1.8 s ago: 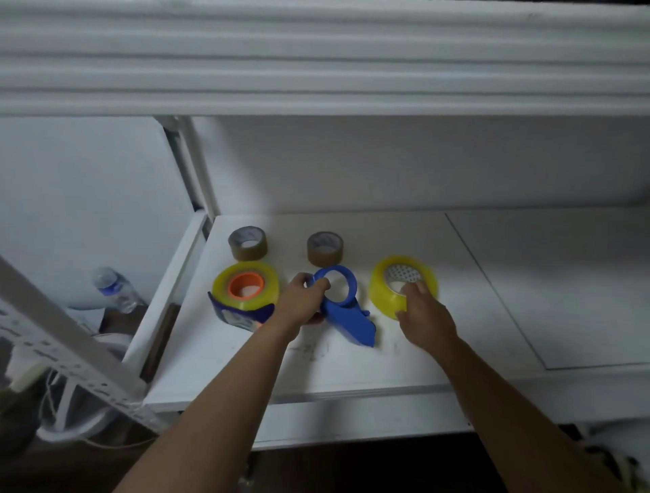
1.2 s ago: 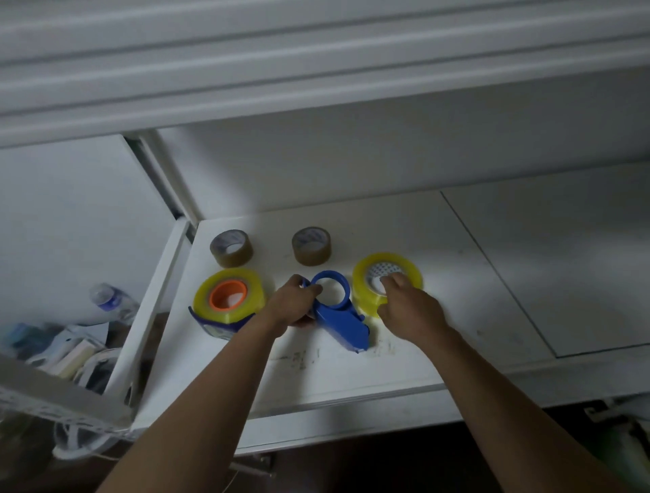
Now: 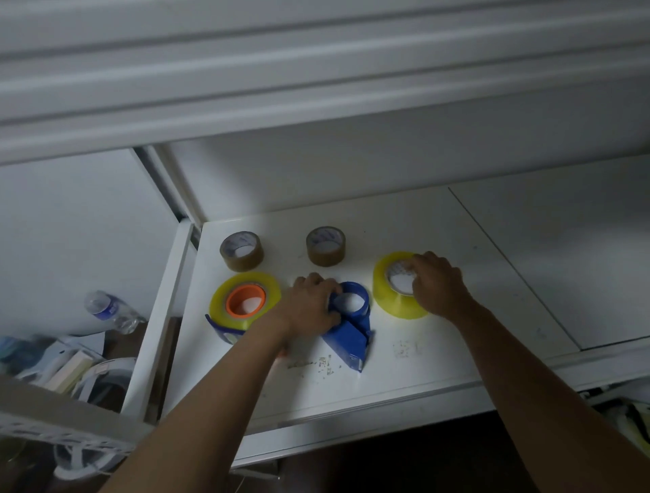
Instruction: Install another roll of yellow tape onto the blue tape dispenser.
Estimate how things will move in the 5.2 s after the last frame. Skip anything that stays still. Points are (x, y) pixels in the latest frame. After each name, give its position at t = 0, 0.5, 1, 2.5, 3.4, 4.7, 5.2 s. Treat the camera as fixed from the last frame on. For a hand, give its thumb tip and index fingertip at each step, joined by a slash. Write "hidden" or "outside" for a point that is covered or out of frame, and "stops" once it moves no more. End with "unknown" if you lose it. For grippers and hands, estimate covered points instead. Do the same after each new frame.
blue tape dispenser: (349, 325) (360, 314) (377, 316) (376, 332) (401, 340) stops
yellow tape roll with white patterned core: (403, 285) (410, 283) (424, 274) (398, 294) (430, 258) (425, 273) (420, 281)
left hand: (336, 314)/(339, 287) (340, 325)/(344, 311) (355, 299)/(326, 272) (360, 292)/(359, 292) (417, 279)/(406, 262) (417, 313)/(409, 241) (409, 277)/(407, 276)
right hand: (419, 279)/(412, 270) (411, 309)/(412, 289) (414, 296)/(418, 278) (407, 323)/(399, 300) (444, 225)/(426, 241) (435, 251)/(422, 253) (432, 241)/(404, 253)

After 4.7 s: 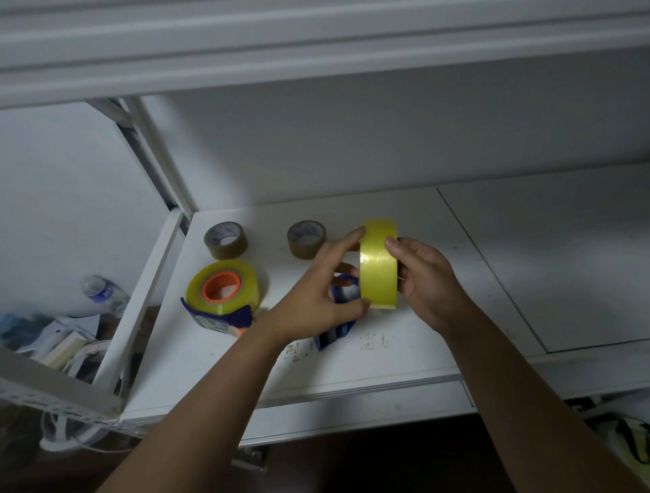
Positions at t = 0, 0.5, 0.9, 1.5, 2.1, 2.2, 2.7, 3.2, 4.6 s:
blue tape dispenser: (338, 325) (338, 325) (338, 325) (338, 325) (335, 311) (334, 313) (330, 318) (330, 319) (324, 317)
yellow tape roll with white patterned core: (379, 263) (375, 271) (371, 277) (378, 283) (378, 264) (369, 265) (357, 273) (354, 275) (367, 290)
left hand: (368, 302)/(365, 231) (363, 266)/(364, 266) (350, 241)/(350, 253) (378, 234)/(377, 241) (327, 283)/(302, 274) (325, 284)/(304, 276) (318, 267)/(324, 266) (314, 273)/(326, 272) (321, 270)/(310, 293)
right hand: (389, 242)/(378, 244) (388, 232)/(365, 245) (372, 283)/(359, 255) (391, 234)/(378, 240) (412, 267)/(399, 269) (402, 271)/(394, 274) (390, 268)/(377, 278) (375, 270)/(374, 286) (392, 280)/(385, 289)

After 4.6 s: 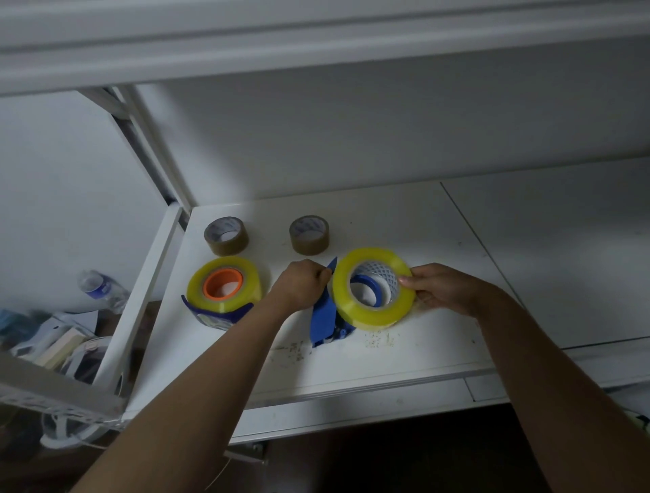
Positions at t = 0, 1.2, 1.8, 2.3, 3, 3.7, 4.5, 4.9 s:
blue tape dispenser: (329, 315) (329, 300) (339, 288) (332, 311) (333, 331) (335, 333) (315, 329) (315, 329)
yellow tape roll with white patterned core: (373, 288) (398, 274) (398, 274) (398, 274) (393, 271) (401, 270) (351, 318) (349, 322)
left hand: (325, 267)/(314, 290) (334, 241)/(340, 236) (311, 226)/(323, 241) (307, 244)/(311, 261) (326, 282)/(314, 262) (321, 296)/(333, 284) (304, 297)/(317, 295) (304, 297)/(312, 295)
right hand: (397, 278)/(390, 286) (345, 251)/(342, 257) (370, 237)/(366, 236) (359, 270)/(368, 278) (380, 276)/(384, 281) (419, 263)/(436, 279) (381, 309)/(399, 320) (378, 316)/(391, 293)

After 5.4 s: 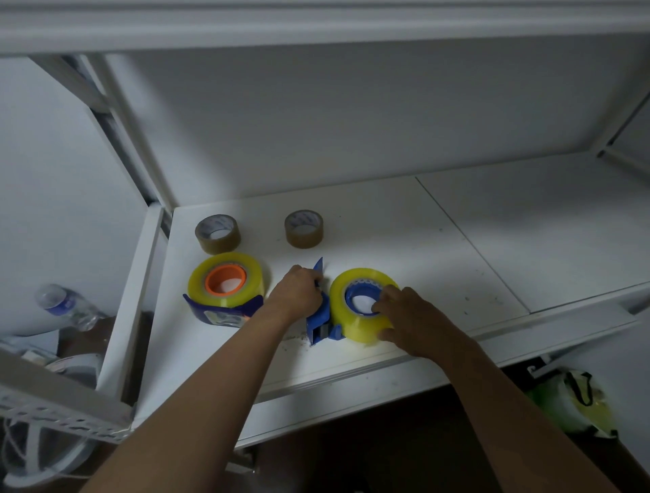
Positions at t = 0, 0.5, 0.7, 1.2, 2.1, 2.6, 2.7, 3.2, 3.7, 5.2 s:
blue tape dispenser: (322, 316) (320, 316) (320, 316) (320, 315) (321, 316) (321, 292) (321, 285) (330, 270) (331, 266) (327, 273)
yellow tape roll with white patterned core: (364, 303) (368, 301) (368, 301) (368, 300) (367, 303) (367, 303) (370, 302) (377, 297) stops
left hand: (312, 284)/(317, 282) (313, 285)/(316, 281) (312, 285)/(316, 283) (313, 285)/(318, 280) (313, 287)/(319, 277) (325, 319)/(330, 292) (320, 314)/(330, 289) (330, 305)/(338, 285) (327, 301)/(326, 297) (321, 298)/(324, 299)
right hand: (376, 330)/(371, 303) (349, 326)/(360, 305) (339, 324)/(352, 295) (343, 335)/(356, 314) (371, 333)/(358, 312) (363, 331)/(357, 308) (359, 330)/(357, 307) (347, 316)/(355, 297) (348, 316)/(356, 294) (348, 320)/(358, 302)

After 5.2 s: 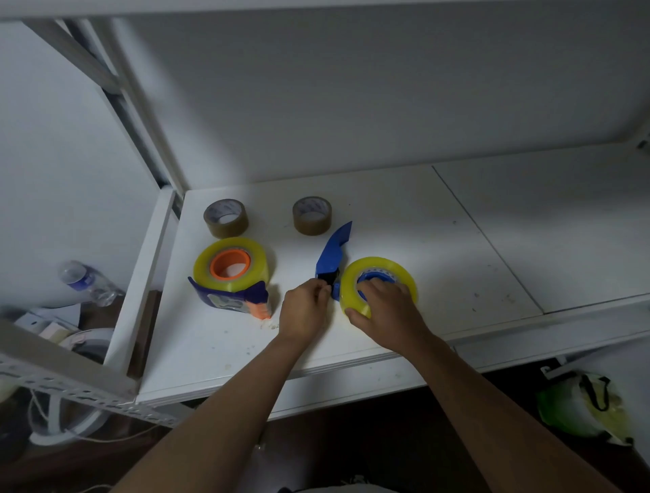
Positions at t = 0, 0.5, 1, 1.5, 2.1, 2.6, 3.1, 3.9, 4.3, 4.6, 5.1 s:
blue tape dispenser: (331, 262) (332, 260) (329, 264) (329, 262) (330, 260) (344, 254) (343, 254) (352, 251) (351, 258) (349, 269) (350, 271)
yellow tape roll with white patterned core: (378, 289) (376, 289) (374, 286) (375, 284) (373, 289) (390, 279) (388, 279) (398, 271) stops
left hand: (323, 287)/(327, 288) (332, 288)/(332, 290) (322, 293)/(320, 298) (320, 291)/(317, 298) (326, 288)/(320, 292) (313, 283)/(309, 286) (330, 284)/(319, 287) (302, 281)/(300, 287) (303, 272)/(297, 280) (313, 272)/(307, 277) (317, 273)/(324, 273)
right hand: (349, 310)/(361, 293) (361, 323)/(359, 289) (364, 321)/(378, 304) (338, 311)/(358, 273) (381, 287)/(397, 250) (399, 274)/(421, 252) (400, 272)/(412, 258) (408, 265)/(425, 255) (409, 268)/(419, 253) (403, 268)/(410, 244) (405, 270)/(416, 253)

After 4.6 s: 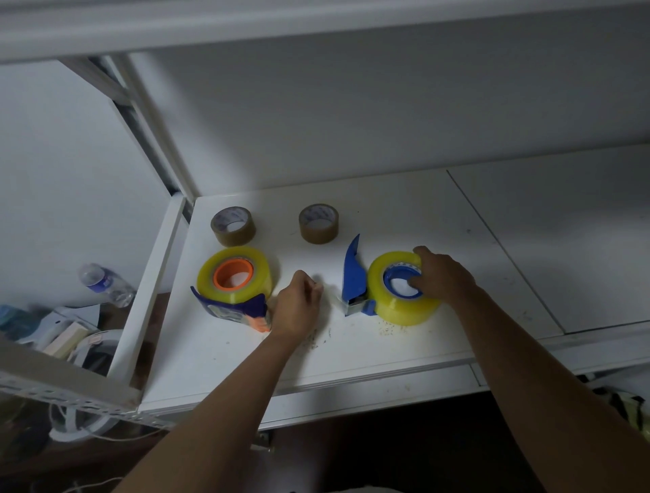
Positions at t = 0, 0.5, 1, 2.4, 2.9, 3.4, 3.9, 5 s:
blue tape dispenser: (354, 281) (355, 282) (357, 279) (373, 309) (369, 307) (347, 271) (329, 287) (335, 297)
yellow tape roll with white patterned core: (402, 287) (402, 285) (403, 283) (406, 288) (403, 288) (393, 259) (361, 241) (355, 258)
left hand: (316, 284)/(310, 289) (320, 285)/(328, 284) (308, 286)/(317, 284) (357, 318)/(352, 319) (347, 303)/(346, 302) (337, 248)/(356, 266) (304, 248)/(337, 249) (328, 257)/(346, 262)
right hand: (411, 281)/(419, 255) (413, 283)/(425, 265) (413, 282)/(423, 265) (413, 276)/(405, 246) (413, 277)/(417, 257) (402, 251)/(409, 230) (372, 240)/(381, 207) (367, 251)/(382, 241)

